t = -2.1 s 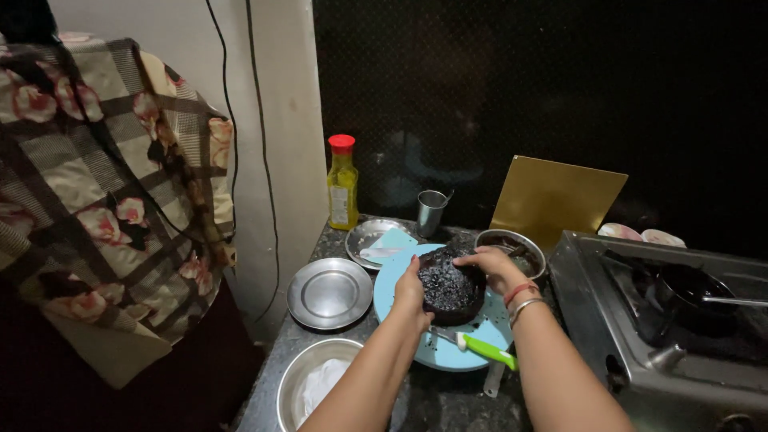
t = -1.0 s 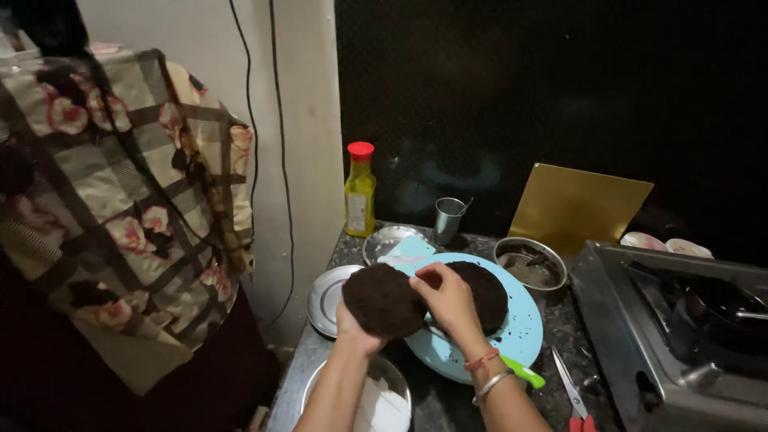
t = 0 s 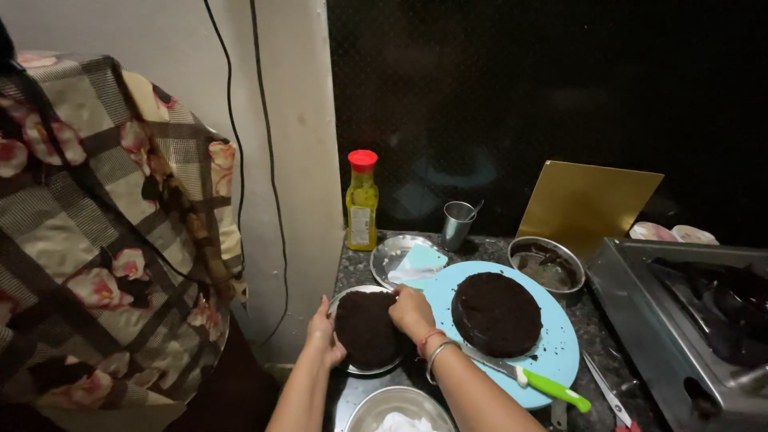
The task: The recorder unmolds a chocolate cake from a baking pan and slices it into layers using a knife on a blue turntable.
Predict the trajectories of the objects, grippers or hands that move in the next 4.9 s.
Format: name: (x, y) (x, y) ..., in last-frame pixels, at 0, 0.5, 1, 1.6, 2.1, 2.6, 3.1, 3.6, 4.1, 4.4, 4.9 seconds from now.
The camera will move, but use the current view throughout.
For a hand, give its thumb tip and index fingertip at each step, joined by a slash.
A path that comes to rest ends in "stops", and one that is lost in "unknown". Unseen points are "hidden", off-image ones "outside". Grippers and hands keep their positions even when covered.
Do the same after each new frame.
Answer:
thin chocolate cake layer with glossy crust: (366, 328) (392, 312) stops
thick round chocolate cake base: (497, 314) (497, 314) (497, 314) (497, 314) (515, 299) stops
green-handled knife: (526, 378) (526, 378) (525, 364) (569, 325) (572, 352) (580, 379) (574, 392) (574, 397) (566, 389) (561, 385) (546, 382)
blue cake turntable: (497, 334) (497, 334) (497, 334) (496, 318) (513, 318) stops
left hand: (324, 296)/(359, 301) (370, 292)/(353, 300) (445, 294)/(440, 274) (449, 308)/(435, 273) (507, 333)/(462, 265) (512, 331)/(458, 268) (514, 329)/(459, 272) (513, 329)/(459, 272) (512, 325)/(456, 275) stops
right hand: (399, 304)/(395, 293) (404, 297)/(409, 294) (551, 384)/(555, 359) (570, 351)/(568, 341) (577, 351)/(560, 349) (583, 377)/(570, 356) (582, 394)/(564, 371) (583, 397)/(566, 374) (568, 387)/(552, 367) (567, 386)/(549, 365) (549, 381)/(532, 362)

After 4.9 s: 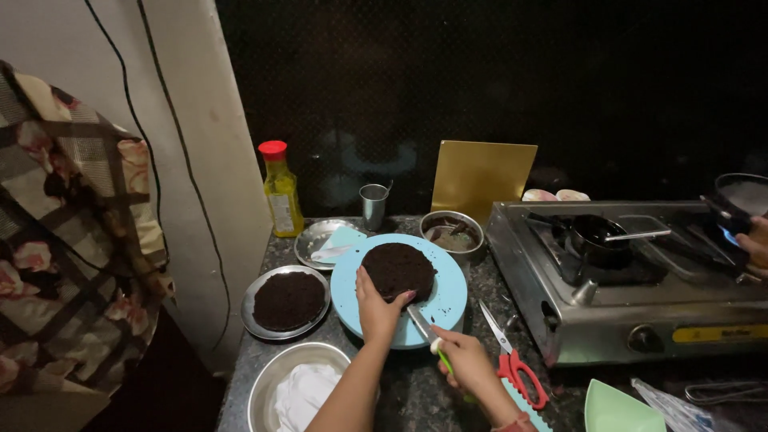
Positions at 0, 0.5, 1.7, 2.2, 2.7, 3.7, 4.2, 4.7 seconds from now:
green-handled knife: (436, 344) (424, 348) (438, 339) (438, 349) (431, 366) (434, 332) (429, 333) (426, 346)
right hand: (442, 344)/(431, 330) (432, 348)/(422, 331) (445, 339)/(436, 325) (445, 350)/(436, 335) (437, 361)/(430, 344) (438, 337)/(434, 320) (432, 337)/(429, 319) (431, 346)/(427, 327)

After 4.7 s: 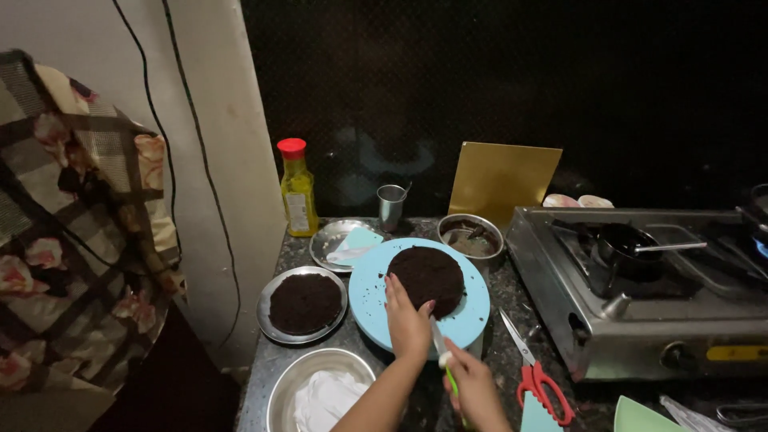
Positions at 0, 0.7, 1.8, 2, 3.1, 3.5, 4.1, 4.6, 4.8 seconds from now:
green-handled knife: (444, 358) (457, 344) (442, 370) (435, 342) (449, 357) (441, 363) (431, 345) (447, 339) (453, 332)
left hand: (431, 303)/(390, 274) (416, 311)/(388, 257) (427, 303)/(385, 273) (421, 301)/(388, 275) (418, 308)/(383, 255) (424, 303)/(381, 265) (422, 299)/(383, 273) (424, 315)/(381, 283) (413, 308)/(374, 253)
right hand: (450, 357)/(445, 338) (463, 348)/(456, 331) (449, 371)/(446, 351) (440, 346)/(437, 330) (455, 364)/(448, 346) (443, 363)/(439, 344) (433, 346)/(428, 327) (452, 342)/(447, 327) (458, 333)/(454, 315)

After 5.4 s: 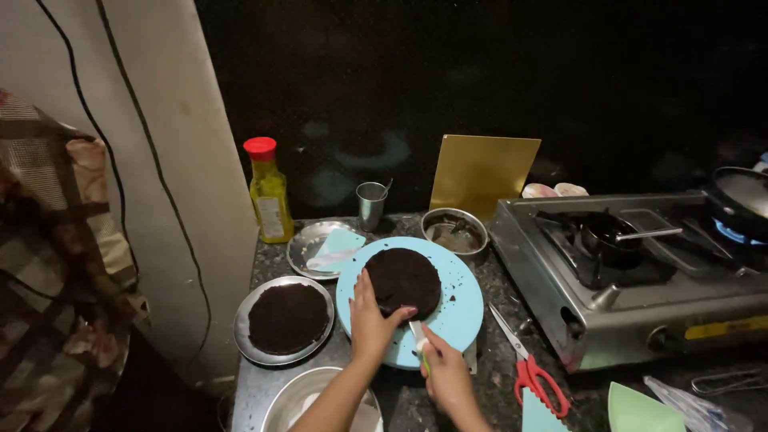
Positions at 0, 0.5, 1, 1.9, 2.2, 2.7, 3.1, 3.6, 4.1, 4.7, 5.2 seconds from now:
thin chocolate cake layer with glossy crust: (288, 318) (288, 318) (288, 318) (288, 318) (288, 318) (288, 318) (266, 312) (263, 325) (273, 321) (371, 209) (400, 260)
thick round chocolate cake base: (402, 283) (407, 288) (419, 291) (409, 286) stops
green-handled knife: (421, 343) (434, 358) (449, 351) (417, 341) (385, 328) stops
blue cake turntable: (409, 302) (411, 302) (414, 297) (393, 294) stops
left hand: (412, 310)/(361, 269) (433, 316)/(369, 292) (395, 278)/(378, 264) (389, 260)/(390, 264) (382, 253)/(372, 252) (286, 270)/(278, 260) (234, 304)/(223, 312) (238, 307)/(231, 316) (250, 312)/(246, 319) (355, 225)/(352, 198) (365, 272)/(381, 249)
right hand: (428, 348)/(423, 330) (439, 358)/(432, 342) (447, 352)/(446, 346) (421, 361)/(422, 334) (440, 328)/(437, 307) (329, 282)/(327, 274) (283, 285)/(290, 282) (266, 299)/(276, 302) (270, 297)/(274, 301) (394, 211)/(386, 191) (439, 265)/(414, 252)

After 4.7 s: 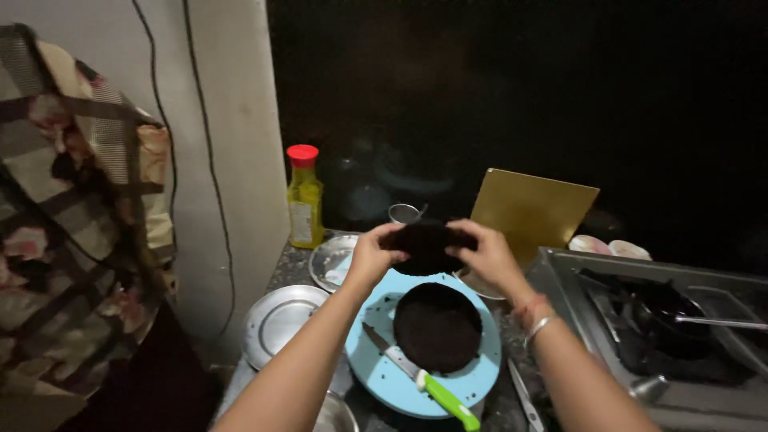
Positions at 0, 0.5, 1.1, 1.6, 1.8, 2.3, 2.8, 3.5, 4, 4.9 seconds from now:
thin chocolate cake layer with glossy crust: (426, 248) (448, 315) (438, 314) (441, 314) (429, 297) (305, 296) (302, 320) stops
thick round chocolate cake base: (438, 326) (438, 326) (441, 350) (443, 351) (428, 332) (307, 333) (293, 358) stops
light blue plastic scraper: (342, 271) (342, 271) (342, 271) (342, 271) (342, 271) (342, 271) (342, 271) (342, 271) (342, 271) (362, 261)
black-handled palette knife: (337, 276) (337, 276) (337, 276) (337, 276) (337, 276) (337, 276) (337, 276) (354, 278) stops
left hand: (404, 259)/(406, 228) (406, 315)/(429, 294) (424, 289)/(410, 297) (427, 290)/(408, 291) (410, 275)/(398, 277) (285, 283)/(284, 288) (285, 296)/(264, 296) (286, 282)/(283, 280) (299, 275)/(290, 276) (319, 275)/(315, 272)
right hand: (450, 254)/(445, 229) (492, 327)/(466, 305) (477, 296)/(472, 304) (469, 301)/(465, 307) (451, 279)/(453, 287) (321, 270)/(323, 276) (339, 260)/(353, 258) (377, 278)/(393, 274) (447, 267)/(460, 262) (382, 286)/(392, 269)

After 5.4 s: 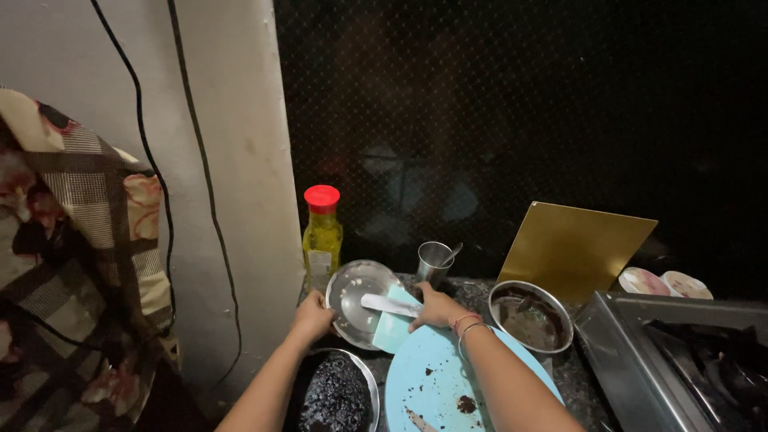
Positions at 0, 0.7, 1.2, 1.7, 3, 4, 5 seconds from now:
thin chocolate cake layer with glossy crust: (332, 391) (332, 391) (332, 391) (332, 391) (361, 324) (393, 301) (393, 301)
thick round chocolate cake base: outside outside outside outside (359, 361) (384, 333) hidden
round steel plate: (332, 394) (332, 394) (332, 394) (332, 394) (362, 339) (386, 317) hidden
cream-smeared steel plate: (366, 305) (357, 271) (443, 303) (558, 366) (545, 335) (594, 340) (395, 386)
light blue plastic scraper: (397, 319) (371, 261) (489, 272) (590, 383) (580, 349) (649, 370) (404, 374)
black-handled palette knife: (396, 307) (406, 238) (549, 281) (656, 372) (655, 356) (721, 392) (550, 323)
left hand: (333, 311)/(325, 308) (322, 284)/(310, 276) (385, 307)/(380, 302) (489, 352)/(481, 339) (330, 368)/(344, 377) (403, 379)/(399, 371) (379, 387)/(369, 380)
right hand: (411, 332)/(420, 284) (399, 258)/(403, 255) (518, 278)/(533, 287) (621, 376)/(611, 378) (618, 358)/(609, 364) (672, 390)/(664, 386) (543, 342)/(541, 345)

